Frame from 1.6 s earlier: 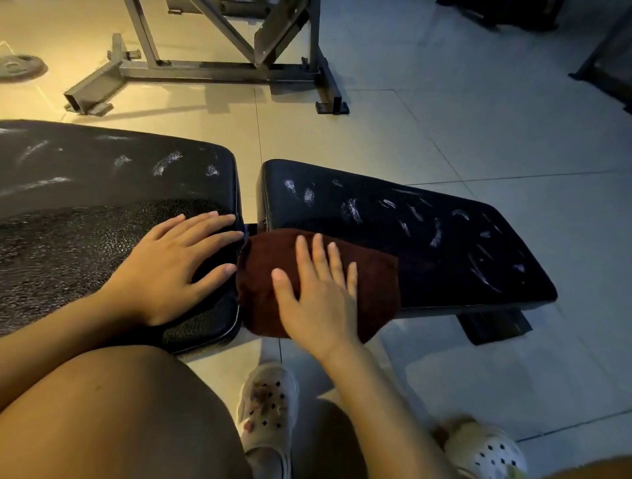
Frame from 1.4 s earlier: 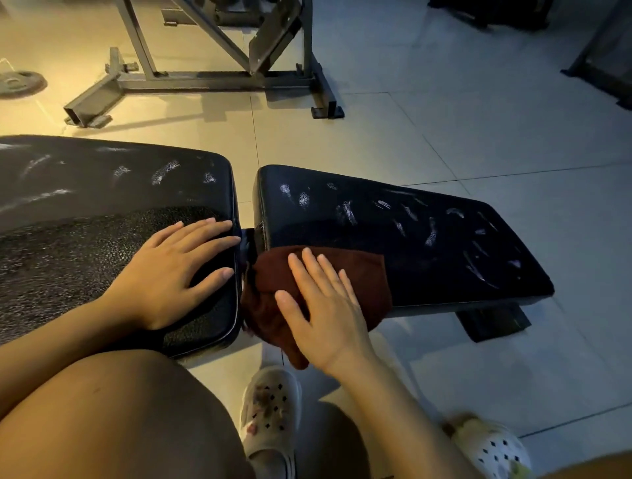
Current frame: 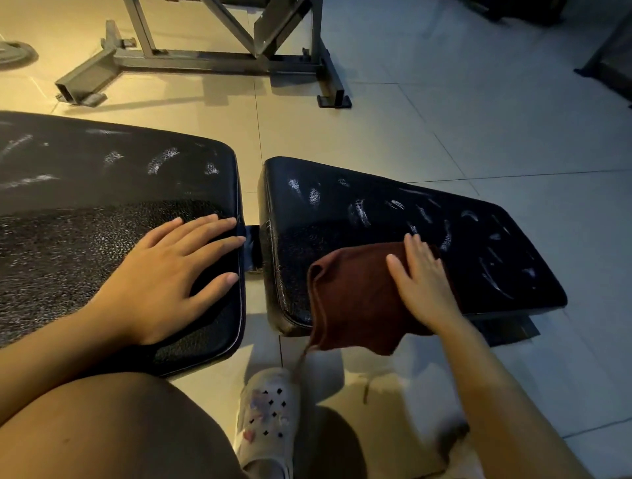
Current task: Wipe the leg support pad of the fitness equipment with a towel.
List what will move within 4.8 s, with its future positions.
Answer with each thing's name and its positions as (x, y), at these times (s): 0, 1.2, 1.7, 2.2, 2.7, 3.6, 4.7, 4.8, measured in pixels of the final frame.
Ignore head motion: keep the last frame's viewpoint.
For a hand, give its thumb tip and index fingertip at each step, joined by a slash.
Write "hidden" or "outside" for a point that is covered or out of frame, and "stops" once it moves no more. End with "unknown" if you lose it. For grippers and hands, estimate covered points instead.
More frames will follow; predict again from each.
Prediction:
dark red towel: (370, 294) (388, 310) (334, 296) (402, 300) (394, 307) (406, 294) (501, 320) (511, 342)
left hand: (235, 272)/(245, 239) (234, 273)/(244, 238) (235, 274)/(244, 237) (231, 273)/(243, 236) (232, 275)/(244, 238) (400, 236)/(402, 217) (460, 286)/(452, 264) (456, 304)/(445, 289)
right hand: (389, 257)/(407, 233) (377, 278)/(378, 241) (312, 264)/(321, 224) (430, 273)/(455, 269) (343, 284)/(347, 247) (431, 295)/(430, 264) (548, 299)/(534, 297) (553, 315)/(540, 316)

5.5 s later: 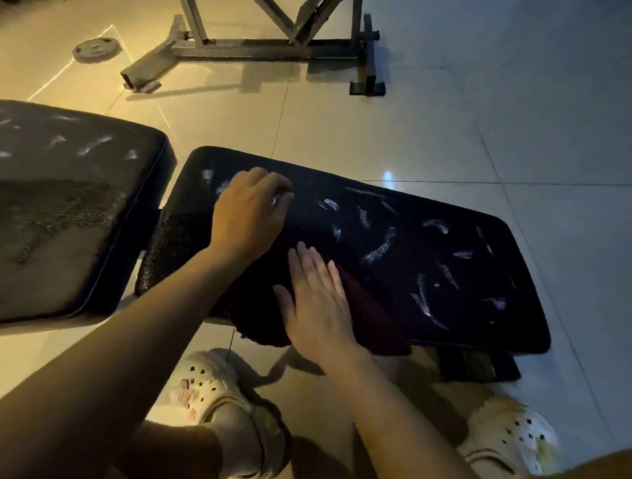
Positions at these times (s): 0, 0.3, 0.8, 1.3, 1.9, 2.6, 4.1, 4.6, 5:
dark red towel: (318, 311) (370, 300) (359, 304) (416, 309) (460, 311) (432, 308) (383, 304) (408, 319) (424, 324)
left hand: (287, 195)/(283, 186) (266, 253)/(259, 241) (272, 257)/(259, 241) (274, 261)/(260, 245) (363, 295)/(346, 272) (371, 294)/(355, 266) (270, 266)/(259, 245) (410, 261)/(426, 242) (402, 260)/(407, 262)
right hand: (278, 282)/(290, 246) (362, 268)/(384, 242) (326, 282)/(343, 246) (408, 276)/(434, 257) (459, 272)/(483, 261) (419, 279)/(440, 261) (410, 283)/(423, 273) (445, 312)/(448, 317) (476, 303)/(468, 305)

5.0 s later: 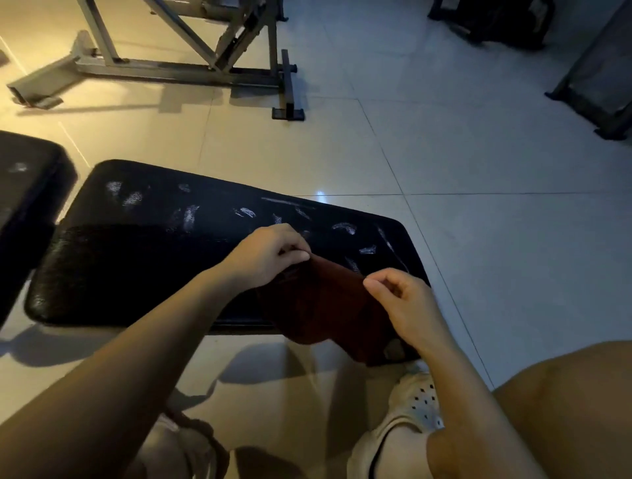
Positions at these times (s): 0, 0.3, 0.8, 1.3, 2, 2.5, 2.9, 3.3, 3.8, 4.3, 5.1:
dark red towel: (328, 306) (291, 306) (221, 347) (196, 356) (252, 303) (286, 302) (297, 302) (300, 307) (306, 303) (308, 298) (282, 310)
left hand: (306, 254)/(311, 255) (229, 251)/(238, 237) (153, 297)/(155, 294) (131, 300)/(127, 305) (147, 255)/(143, 247) (158, 253)/(154, 251) (230, 317)/(227, 302) (249, 324)/(256, 303) (274, 333)/(289, 315) (302, 320)/(289, 303) (224, 311)/(235, 293)
right hand: (365, 282)/(360, 284) (308, 257)/(305, 269) (247, 317)/(245, 303) (254, 326)/(248, 332) (190, 275)/(210, 244) (253, 285)/(280, 254) (261, 285)/(269, 258) (284, 275)/(282, 263) (270, 293)/(272, 262) (294, 278)/(279, 261) (262, 275)/(262, 256)

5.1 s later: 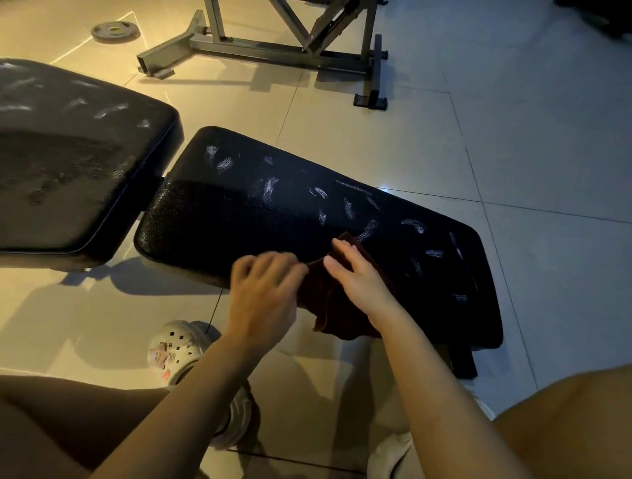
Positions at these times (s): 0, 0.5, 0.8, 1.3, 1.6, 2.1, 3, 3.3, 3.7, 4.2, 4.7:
dark red towel: (341, 292) (349, 285) (351, 287) (366, 294) (361, 292) (362, 293) (362, 292) (359, 293) (358, 278) (375, 287) (378, 284)
left hand: (289, 280)/(301, 266) (346, 293)/(315, 272) (332, 286)/(315, 272) (324, 288)/(309, 272) (348, 293)/(310, 270) (321, 281)/(314, 267) (319, 278)/(314, 257) (295, 272)/(292, 257) (255, 229)/(243, 211) stops
right hand: (327, 254)/(329, 237) (372, 283)/(376, 272) (387, 282)/(389, 280) (426, 296)/(421, 296) (402, 304)/(409, 302) (388, 278)/(390, 258) (325, 269)/(354, 239) (331, 263)/(363, 245) (341, 243)/(369, 228) (357, 249)/(382, 232) (347, 248)/(375, 230)

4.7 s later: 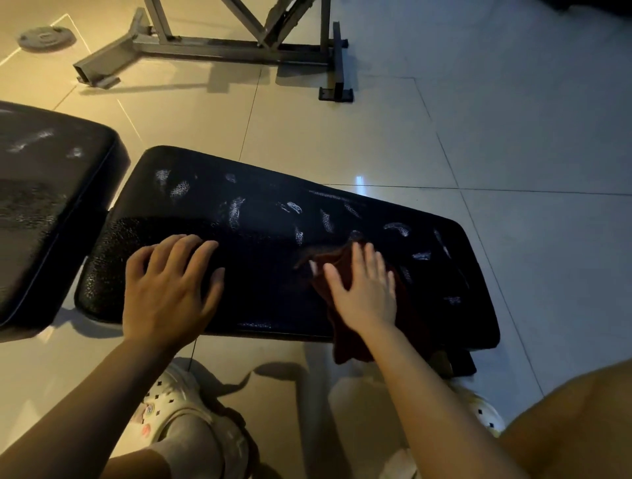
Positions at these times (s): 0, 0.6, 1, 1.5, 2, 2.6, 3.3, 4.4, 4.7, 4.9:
dark red towel: (367, 301) (325, 312) (384, 313) (429, 319) (402, 315) (427, 321) (443, 305) (452, 315) (453, 307) (448, 307)
left hand: (219, 268)/(205, 243) (221, 267)/(206, 249) (220, 267)/(206, 249) (296, 289)/(281, 265) (298, 288)/(282, 262) (300, 289)/(283, 261) (323, 286)/(309, 257) (324, 291)/(313, 260) stops
right hand: (330, 266)/(358, 241) (300, 295)/(317, 262) (371, 283)/(397, 265) (416, 282)/(440, 271) (380, 281)/(402, 259) (408, 295)/(421, 276) (410, 277)/(433, 260) (440, 277)/(466, 271) (421, 286)/(444, 272) (415, 291)/(427, 275)

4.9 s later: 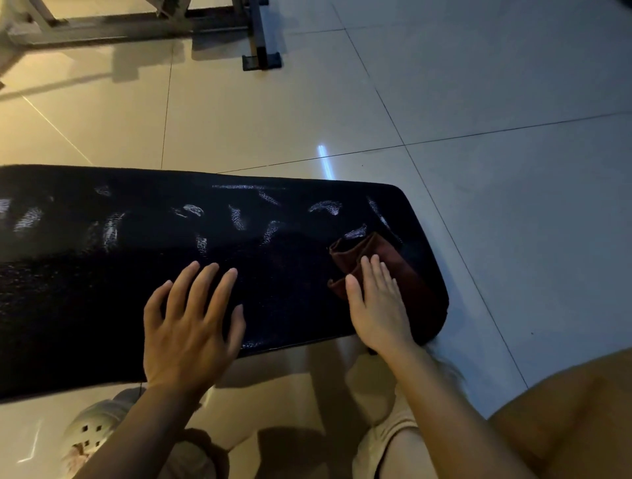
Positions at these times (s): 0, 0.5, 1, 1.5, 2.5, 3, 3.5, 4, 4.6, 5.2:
dark red towel: (387, 286) (408, 278) (361, 295) (399, 282) (380, 290) (396, 284) (399, 279) (404, 280) (388, 287) (410, 274)
left hand: (237, 305)/(221, 269) (235, 304)/(224, 272) (235, 304)/(221, 270) (234, 304)/(224, 272) (356, 289)/(362, 260) (374, 288)/(357, 262) (352, 302)/(344, 277) (318, 292)/(311, 273) (277, 295)/(268, 266) (275, 295)/(270, 267)
right hand: (349, 276)/(364, 254) (380, 239)/(409, 228) (328, 279)/(340, 252) (365, 258)/(383, 238) (392, 271)/(400, 265) (443, 245)/(441, 251) (378, 276)/(388, 263) (374, 258)/(373, 249) (345, 272)/(368, 248) (384, 248)/(411, 235)

